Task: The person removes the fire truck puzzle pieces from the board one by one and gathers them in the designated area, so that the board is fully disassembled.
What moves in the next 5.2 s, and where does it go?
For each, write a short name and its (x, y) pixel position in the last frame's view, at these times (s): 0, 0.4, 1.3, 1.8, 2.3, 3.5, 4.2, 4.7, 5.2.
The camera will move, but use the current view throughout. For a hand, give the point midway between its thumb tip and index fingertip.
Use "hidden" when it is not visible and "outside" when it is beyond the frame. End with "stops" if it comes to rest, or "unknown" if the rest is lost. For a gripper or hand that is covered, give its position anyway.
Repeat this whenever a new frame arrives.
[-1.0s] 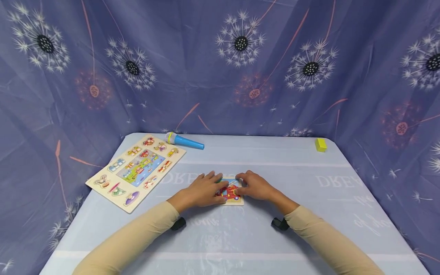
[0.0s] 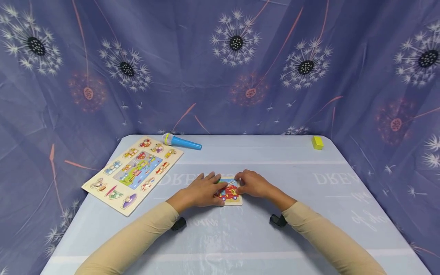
light blue sky corner puzzle piece with red tab: (234, 183) (234, 183) (233, 182) (232, 183) (233, 183) (233, 183) (273, 170) (283, 170) (281, 170)
right hand: (236, 187) (236, 187) (235, 186) (235, 185) (235, 186) (235, 185) (275, 171) (285, 171) (278, 162)

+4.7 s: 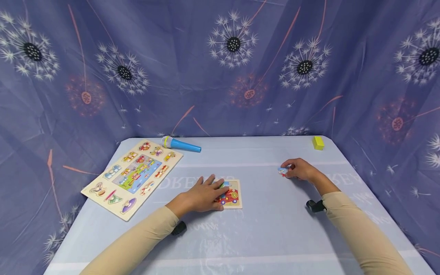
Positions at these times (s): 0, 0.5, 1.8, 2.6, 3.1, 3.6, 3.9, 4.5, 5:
blue sky puzzle piece with green patch: (226, 184) (226, 184) (226, 185) (225, 185) (225, 184) (226, 184) (228, 182) (269, 167) (270, 170)
left hand: (227, 200) (225, 200) (220, 206) unknown
right hand: (285, 172) (278, 163) (226, 186) (226, 187) (227, 184) (229, 184) (232, 182) (273, 168) (275, 171)

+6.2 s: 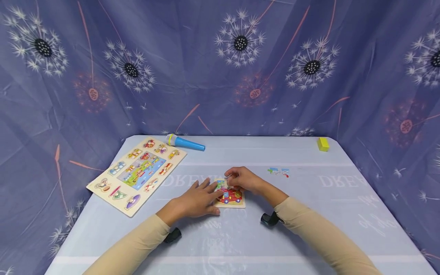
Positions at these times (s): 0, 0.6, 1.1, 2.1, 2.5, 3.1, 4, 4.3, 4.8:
green tree corner puzzle piece: (221, 184) (220, 185) (220, 185) (220, 184) (231, 178) (261, 169) stops
right hand: (226, 181) (222, 184) (220, 186) (220, 187) (232, 180) (262, 170) (261, 172) (258, 169) (228, 185)

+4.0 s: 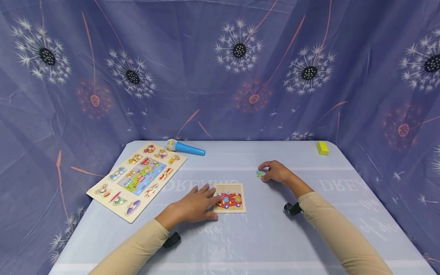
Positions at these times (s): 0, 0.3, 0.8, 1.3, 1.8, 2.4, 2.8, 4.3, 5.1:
pink and red truck windshield puzzle piece: (221, 196) (221, 196) (221, 196) (220, 198) (220, 197) (220, 197) (221, 197) (263, 185) (263, 185)
left hand: (220, 210) (219, 208) (218, 197) unknown
right hand: (261, 176) (258, 173) (228, 189) (221, 199) (222, 200) (223, 200) (222, 200) (264, 188) (230, 197)

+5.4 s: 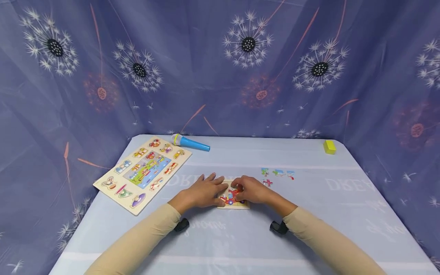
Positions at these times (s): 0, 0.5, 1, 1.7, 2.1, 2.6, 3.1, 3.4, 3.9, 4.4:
red truck cab and ladder puzzle piece: (232, 194) (233, 194) (233, 193) (234, 192) (234, 191) (234, 192) (247, 185) (277, 183) (279, 184) hidden
right hand: (234, 196) (234, 196) (234, 195) (234, 195) (234, 195) (233, 195) (249, 188) (278, 183) (280, 186) (265, 179)

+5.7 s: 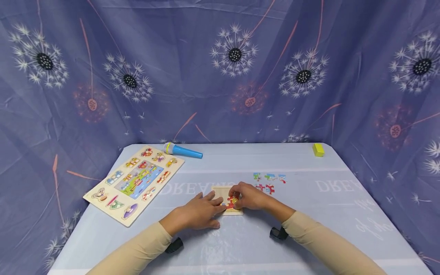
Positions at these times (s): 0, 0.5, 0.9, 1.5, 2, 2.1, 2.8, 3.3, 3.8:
red puzzle piece with yellow hose reel: (234, 200) (234, 200) (234, 200) (234, 200) (234, 199) (236, 198) (282, 185) (281, 187) hidden
right hand: (233, 205) (233, 205) (233, 204) (234, 204) (236, 201) (238, 200) (284, 189) (284, 187) (269, 187)

